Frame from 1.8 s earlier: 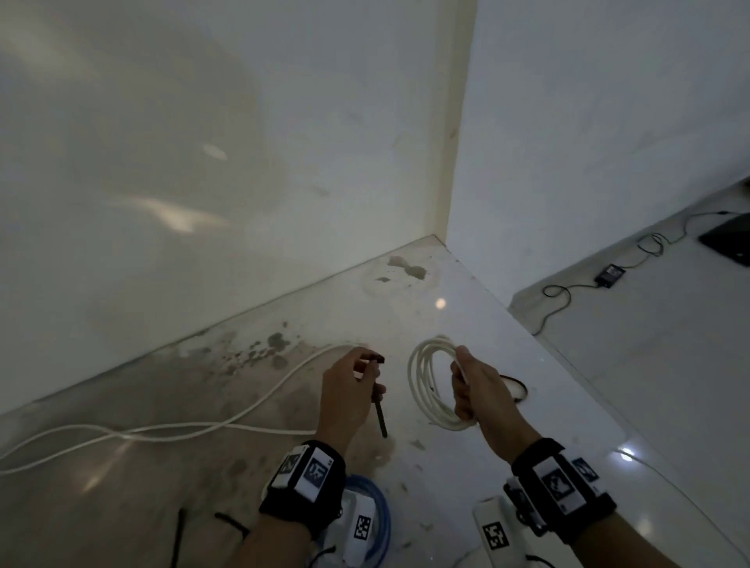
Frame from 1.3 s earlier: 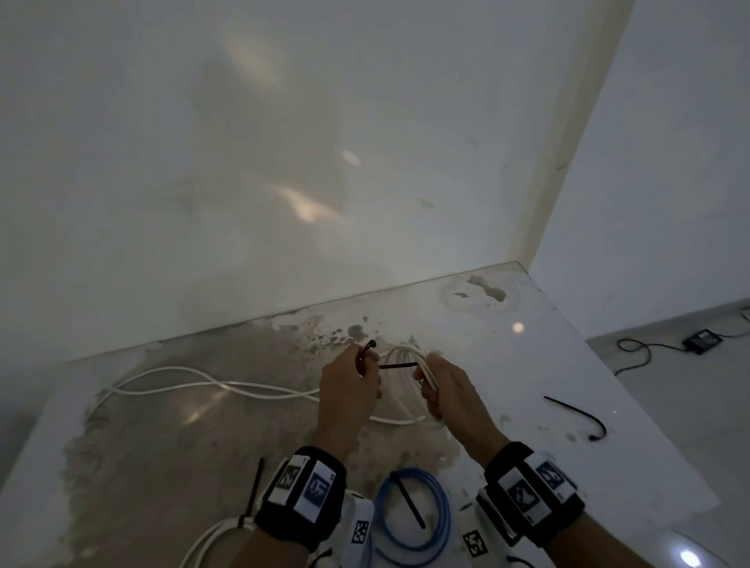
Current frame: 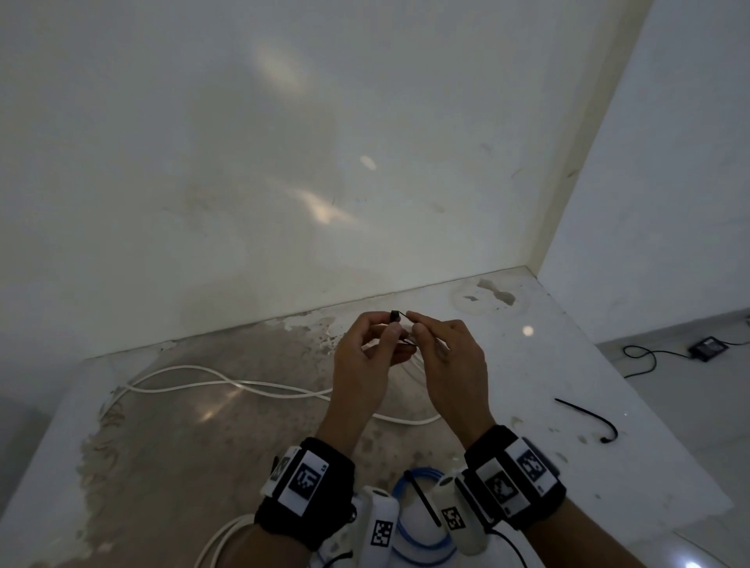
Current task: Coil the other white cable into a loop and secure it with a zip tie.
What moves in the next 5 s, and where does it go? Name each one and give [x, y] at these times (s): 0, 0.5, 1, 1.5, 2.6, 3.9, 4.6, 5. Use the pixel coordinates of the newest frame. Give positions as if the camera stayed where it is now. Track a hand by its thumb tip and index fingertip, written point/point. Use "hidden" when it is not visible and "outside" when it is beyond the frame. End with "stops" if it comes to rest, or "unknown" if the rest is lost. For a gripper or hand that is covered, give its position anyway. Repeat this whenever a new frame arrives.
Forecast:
white cable: [409, 363] [406, 363] [400, 366] [395, 367] [390, 381] [397, 348] [390, 360] [384, 361]
black zip tie: [398, 321] [394, 320] [387, 323] [385, 322] [388, 333] [410, 319] [399, 324] [394, 319]
left hand: [392, 325]/[398, 320] [386, 325]/[392, 320] [378, 327]/[383, 320] [374, 325]/[382, 322] [381, 337]/[383, 331] [347, 379]/[339, 418] [344, 324]/[361, 314] [351, 322]/[365, 310]
right hand: [424, 326]/[414, 310] [418, 325]/[408, 309] [410, 328]/[401, 313] [406, 328]/[398, 302] [400, 337]/[395, 317] [428, 308]/[418, 306] [415, 314]/[402, 316] [411, 313]/[398, 315]

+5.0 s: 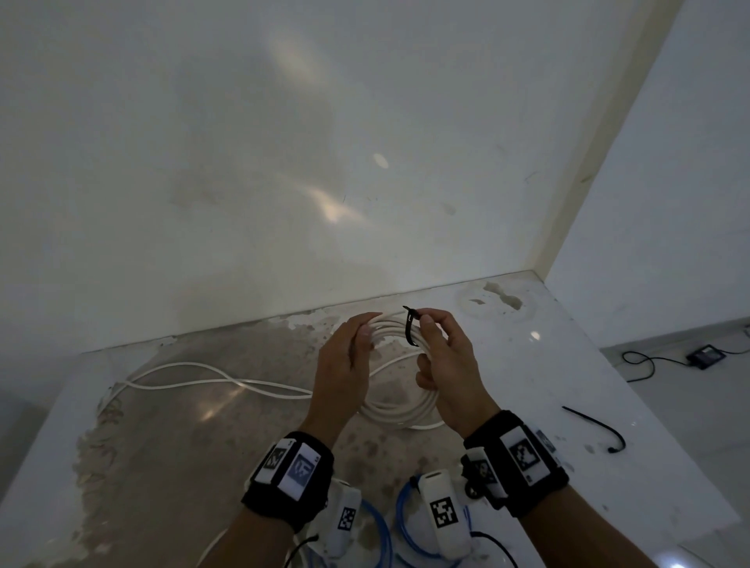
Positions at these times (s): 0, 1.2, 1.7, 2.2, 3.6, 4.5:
white cable: [398, 368] [392, 380] [391, 382] [386, 388] [381, 370] [388, 378]
black zip tie: [410, 324] [390, 323] [393, 325] [389, 332] [374, 330] [407, 301]
left hand: [365, 326]/[379, 314] [372, 324]/[392, 315] [374, 311]/[391, 305] [381, 316]/[387, 314] [348, 310]/[359, 312] [368, 334]/[371, 313]
right hand: [427, 318]/[414, 321] [391, 322]/[390, 322] [391, 321]/[388, 312] [386, 328]/[382, 319] [374, 348]/[380, 330] [390, 328]/[392, 300]

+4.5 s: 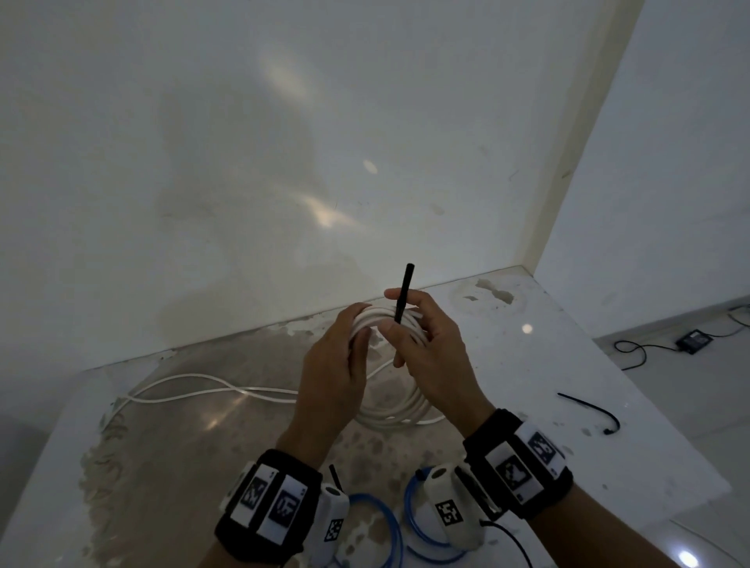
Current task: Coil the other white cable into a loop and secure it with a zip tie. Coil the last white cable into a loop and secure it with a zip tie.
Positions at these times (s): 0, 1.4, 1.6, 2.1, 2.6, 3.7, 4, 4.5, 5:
white cable: [389, 369] [389, 374] [397, 374] [401, 383] [409, 376] [246, 483] outside outside outside
black zip tie: [403, 295] [401, 296] [411, 290] [414, 298] [413, 294] [207, 534] outside outside outside
left hand: [368, 329]/[370, 309] [375, 317]/[387, 296] [381, 315]/[395, 306] [417, 294]/[431, 299] [412, 281]/[426, 290] [208, 494]/[221, 481] outside outside [217, 565]/outside
right hand: [389, 321]/[389, 295] [395, 330]/[397, 311] [407, 326]/[406, 310] [410, 335]/[407, 316] [408, 342]/[411, 315] [391, 453]/[371, 456] [375, 459]/[360, 468] [366, 463]/[353, 471] [405, 438]/[394, 444]

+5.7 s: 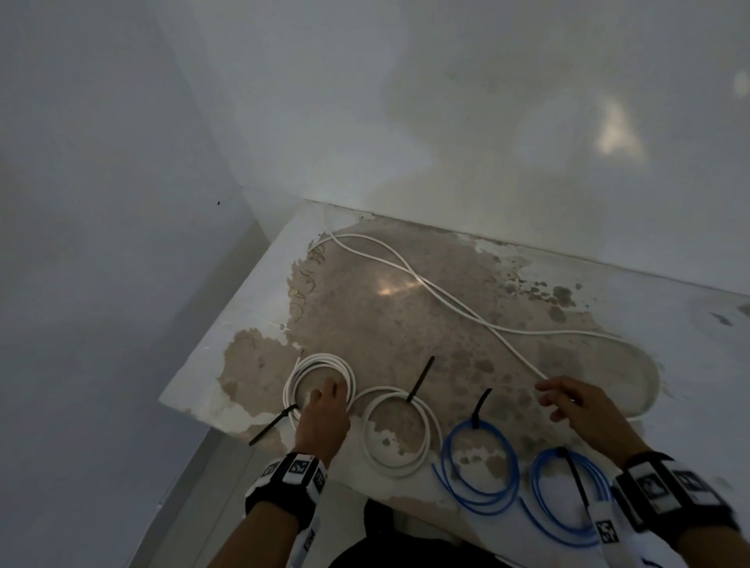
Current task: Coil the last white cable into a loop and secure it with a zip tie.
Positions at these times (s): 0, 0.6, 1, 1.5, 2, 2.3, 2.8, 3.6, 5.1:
white cable: [486, 326] [486, 326] [486, 326] [380, 256] [362, 250] [355, 247] [451, 289] [543, 309] [627, 219]
left hand: [337, 410]/[339, 387] [354, 425]/[339, 381] [369, 412]/[354, 381] [368, 418]/[369, 402] [369, 433]/[363, 397] [349, 409]/[344, 368] [417, 231]/[416, 243] [588, 177]/[624, 190] [706, 115]/[720, 172]
right hand: [554, 394]/[540, 394] [580, 406]/[580, 393] [586, 408]/[592, 407] [383, 260]/[384, 257] [348, 257]/[352, 247] [350, 244]/[353, 245] [455, 239]/[458, 240] [649, 282]/[621, 282] outside

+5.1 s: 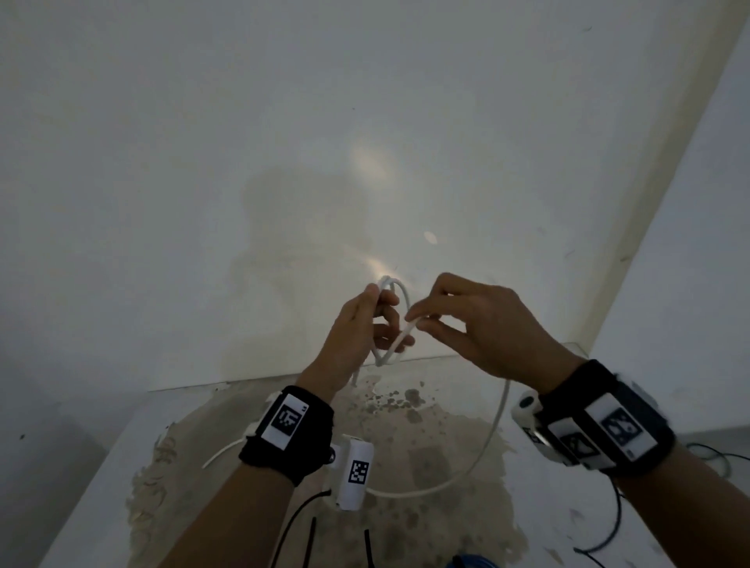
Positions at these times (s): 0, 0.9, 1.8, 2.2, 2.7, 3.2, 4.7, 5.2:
white cable: [395, 340] [401, 320] [374, 301] [292, 262] [347, 270] [356, 294] [274, 288] [361, 320]
left hand: [377, 284]/[404, 310] [361, 297]/[394, 300] [322, 272]/[337, 287] [243, 245]/[269, 251] [303, 259]/[312, 265] [324, 272]/[319, 313] [231, 234]/[231, 261] [343, 269]/[370, 281]
right hand: [418, 321]/[409, 317] [431, 273]/[431, 303] [406, 285]/[397, 293] [449, 322]/[438, 325] [371, 328]/[391, 260] [379, 280]/[386, 290] [444, 298]/[452, 313] [363, 274]/[348, 275]

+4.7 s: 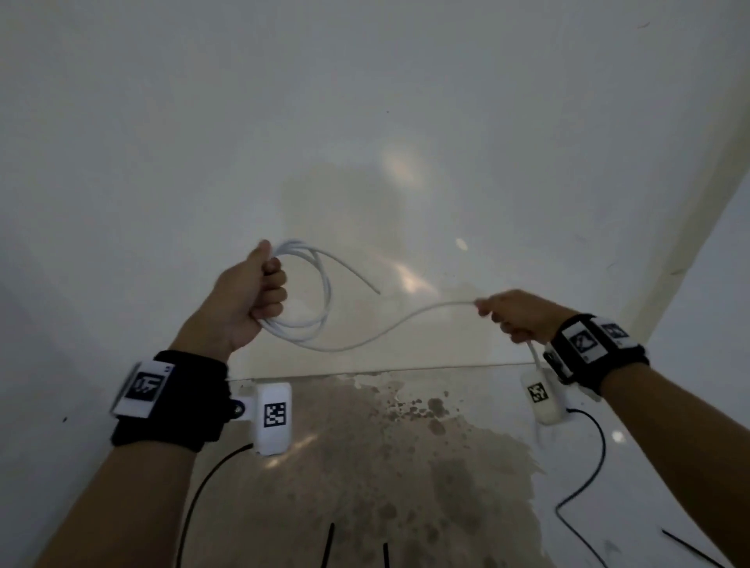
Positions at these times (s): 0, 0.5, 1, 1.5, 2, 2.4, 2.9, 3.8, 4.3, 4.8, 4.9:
white cable: [302, 293] [389, 329] [389, 314] [378, 322] [409, 351] [417, 352] [453, 386] [420, 298] [424, 323] [440, 361] [446, 362]
left hand: [263, 238]/[262, 266] [372, 276]/[399, 289] [356, 272]/[375, 290] [358, 284]/[351, 297] [393, 292]/[393, 319] [395, 296]/[394, 323] [458, 336]/[429, 361] [376, 261]/[383, 292] [381, 275]/[387, 302] [407, 310]/[427, 313] [418, 309]/[442, 327]
right hand: [474, 309]/[483, 325] [393, 282]/[377, 283] [388, 370]/[391, 366] [517, 425]/[524, 450] [503, 322]/[484, 330] [472, 325]/[453, 329] [486, 319]/[490, 342] [440, 371]/[406, 387] [465, 342]/[433, 349] [469, 334]/[449, 333] [470, 334]/[453, 336]

